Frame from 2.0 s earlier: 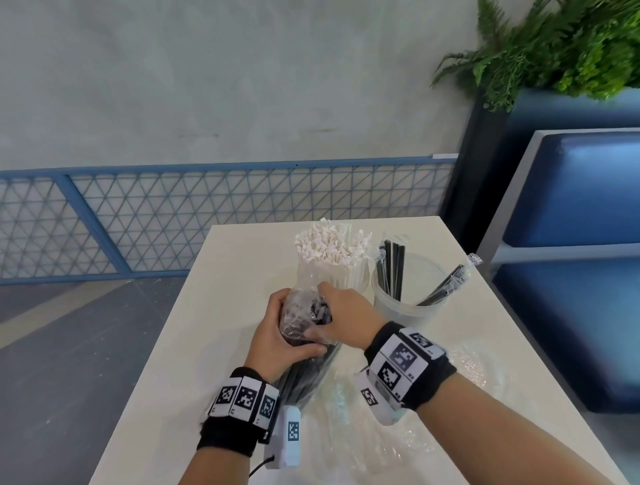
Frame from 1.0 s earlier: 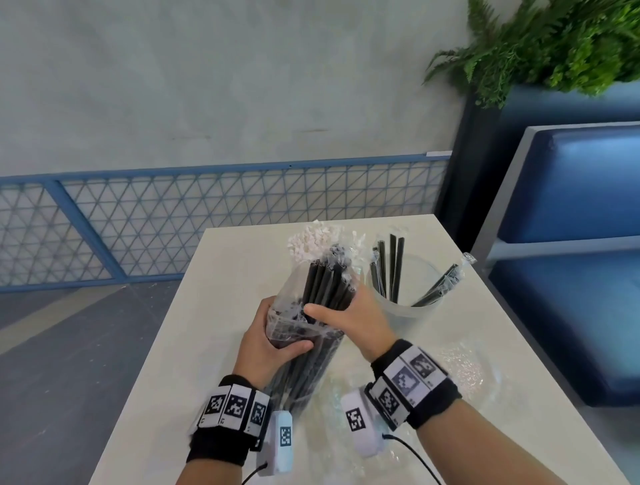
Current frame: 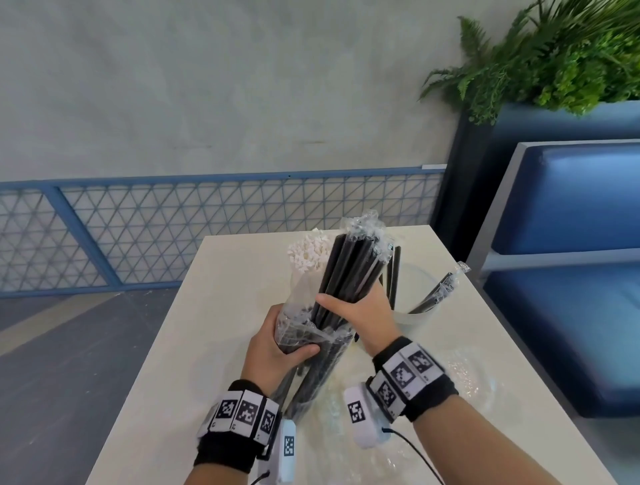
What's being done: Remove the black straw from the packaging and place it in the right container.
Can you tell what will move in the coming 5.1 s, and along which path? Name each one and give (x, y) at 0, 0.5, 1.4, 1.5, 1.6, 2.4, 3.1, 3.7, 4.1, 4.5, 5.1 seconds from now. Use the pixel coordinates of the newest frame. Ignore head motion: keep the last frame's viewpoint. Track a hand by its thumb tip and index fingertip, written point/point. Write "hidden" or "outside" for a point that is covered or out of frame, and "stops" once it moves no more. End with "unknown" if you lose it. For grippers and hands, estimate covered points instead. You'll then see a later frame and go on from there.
clear plastic straw bag: (310, 350) (302, 349) (310, 338) (310, 339) (311, 340) (316, 339) (323, 334) (320, 333) (319, 333) (311, 335) (292, 360)
bundle of wrapped black straws: (345, 283) (340, 272) (418, 231) (438, 223) (458, 216) (425, 223) (460, 196) (402, 266) (399, 290) (408, 288) (408, 288)
left hand: (319, 348)/(300, 310) (313, 335)/(293, 303) (311, 322)/(298, 306) (308, 320)/(295, 304) (309, 319)/(296, 303) (315, 322)/(304, 311) (317, 317)/(306, 307) (312, 320)/(300, 307) (314, 320)/(301, 308) (309, 320)/(297, 306) (312, 359)/(284, 306)
right hand: (315, 297)/(330, 273) (315, 279)/(320, 269) (400, 213)/(405, 215) (422, 200)/(428, 201) (442, 192)/(450, 195) (404, 205)/(411, 206) (433, 179)/(463, 166) (389, 232)/(419, 211) (400, 265)/(386, 259) (327, 290)/(329, 287) (296, 331)/(289, 309)

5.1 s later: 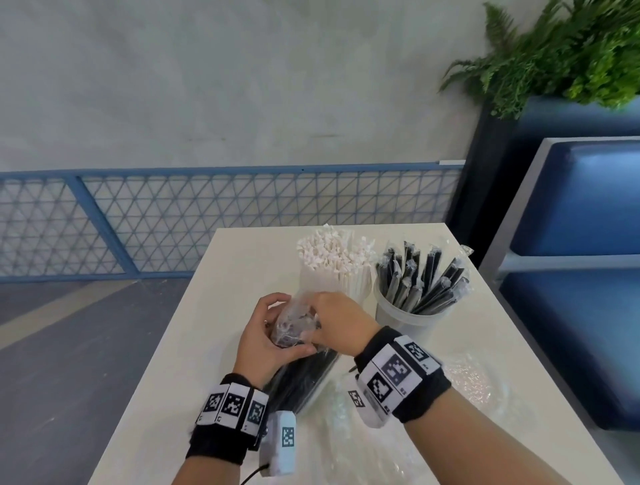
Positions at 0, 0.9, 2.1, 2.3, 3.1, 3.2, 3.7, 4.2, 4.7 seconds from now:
clear plastic straw bag: (298, 358) (296, 354) (306, 354) (311, 354) (324, 348) (326, 347) (325, 336) (327, 326) (326, 321)
bundle of wrapped black straws: hidden hidden (315, 304) (321, 307) (348, 282) (350, 278) (397, 258) (457, 219) (413, 268)
bundle of wrapped black straws: hidden hidden hidden hidden hidden hidden (320, 367) (325, 357) (327, 351)
left hand: (318, 357)/(292, 303) (312, 354)/(302, 319) (326, 349)/(312, 320) (332, 354)/(320, 327) (319, 311)/(324, 312) (307, 306)/(318, 318) (296, 307)/(306, 320) (291, 301)/(302, 311) (289, 299)/(300, 311)
right hand: (303, 328)/(297, 305) (283, 344)/(283, 319) (287, 305)/(306, 282) (297, 301)/(307, 286) (322, 274)/(329, 270) (324, 270)/(330, 264) (380, 233)/(383, 236) (432, 202)/(457, 192) (391, 262)/(413, 259)

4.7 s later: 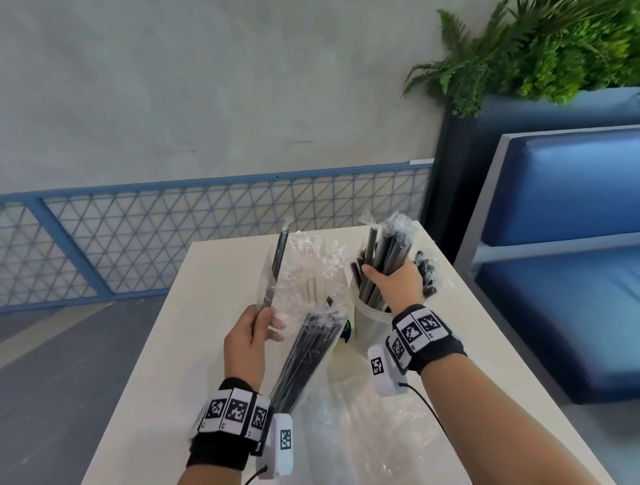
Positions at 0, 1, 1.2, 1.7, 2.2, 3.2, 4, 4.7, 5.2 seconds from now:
clear plastic straw bag: (303, 328) (305, 328) (298, 330) (267, 347) (262, 346) (272, 352) (281, 336) (290, 315) (281, 295)
bundle of wrapped black straws: (385, 268) (389, 282) (387, 287) (387, 287) (387, 287) (387, 287) (387, 287) (387, 287) hidden
bundle of wrapped black straws: (305, 358) (307, 356) (302, 357) (268, 352) (268, 356) (280, 351) (291, 335) (329, 286) (410, 226)
left hand: (264, 309)/(276, 320) (261, 305)/(276, 315) (248, 307)/(266, 314) (289, 369)/(258, 309) (275, 352)/(262, 336) (302, 384)/(256, 295) (262, 312)/(245, 286) (306, 353)/(288, 341) (287, 322)/(278, 316)
right hand: (363, 264)/(385, 258) (358, 272)/(358, 260) (342, 272)/(346, 251) (275, 352)/(276, 317) (280, 298)/(284, 295) (253, 339)/(265, 326) (283, 308)/(288, 299) (318, 261)/(322, 260) (395, 191)/(408, 185)

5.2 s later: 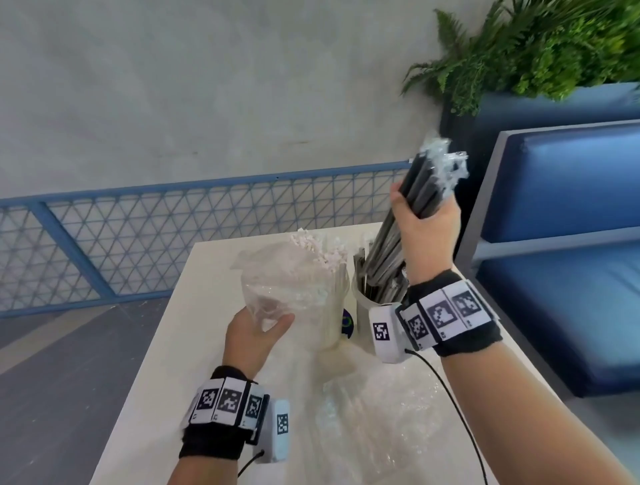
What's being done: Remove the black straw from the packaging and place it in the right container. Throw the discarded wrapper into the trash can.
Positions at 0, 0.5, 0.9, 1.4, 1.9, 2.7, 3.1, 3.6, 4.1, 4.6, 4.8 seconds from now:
clear plastic straw bag: (285, 290) (269, 271) (254, 292) (357, 349) (405, 379) (424, 402) (425, 401) (437, 415) (414, 413) stops
bundle of wrapped black straws: (410, 220) (377, 273) (378, 276) (378, 276) (378, 276) (378, 276) (378, 276) (378, 276) (378, 276) (383, 268) (387, 264)
left hand: (291, 316)/(282, 311) (293, 300)/(285, 293) (265, 295)/(273, 297) (330, 323)/(292, 315) (320, 319)/(326, 347) (367, 389)/(358, 347) (449, 437)/(414, 392) (438, 467)/(391, 380) (405, 324)/(355, 278) (410, 294)/(369, 253) (415, 291)/(379, 246)
right hand: (394, 186)/(407, 180) (359, 267)/(374, 256) (359, 293)/(396, 248) (420, 361)/(412, 352) (479, 369)/(469, 352) (448, 427)/(465, 368) (441, 425)/(458, 376) (484, 473)/(482, 382) (425, 336)/(457, 277) (388, 295)/(407, 225) (385, 274)/(399, 225)

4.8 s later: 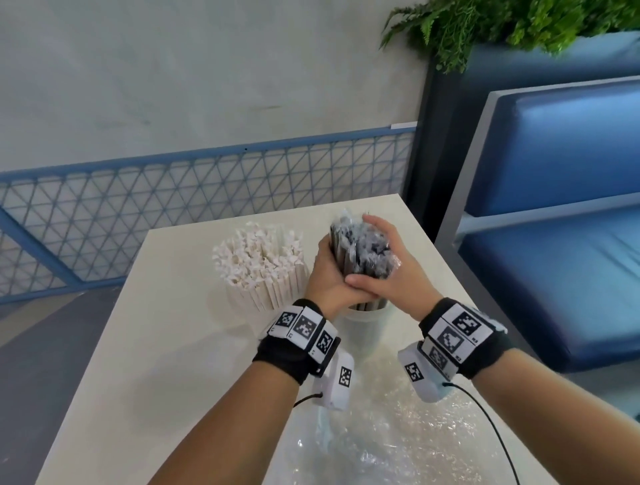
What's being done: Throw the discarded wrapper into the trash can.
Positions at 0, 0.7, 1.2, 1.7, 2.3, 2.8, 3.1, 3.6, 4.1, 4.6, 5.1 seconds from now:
clear plastic straw bag: (385, 430) (385, 430) (385, 430) (385, 430) (381, 426) (513, 323) (523, 317) (523, 371) outside hidden hidden
empty clear plastic wrapper: (390, 440) (390, 440) (390, 440) (390, 440) (386, 443) (530, 314) (551, 309) (542, 363) outside hidden hidden
bundle of wrapped black straws: (352, 265) (356, 281) (352, 266) (352, 276) stops
left hand: (384, 297)/(344, 240) (375, 289)/(346, 220) (365, 263)/(337, 222) (372, 355)/(358, 324) (362, 373)/(364, 364) (488, 407)/(424, 333) (492, 405)/(453, 330) (477, 359)/(468, 355) (552, 429)/(601, 429) unknown
right hand: (348, 280)/(365, 218) (337, 271)/(347, 217) (359, 260)/(371, 209) (392, 324)/(398, 312) (383, 379)/(380, 374) (521, 347)/(524, 353) (534, 362)/(536, 376) (524, 430)/(521, 413) outside unknown

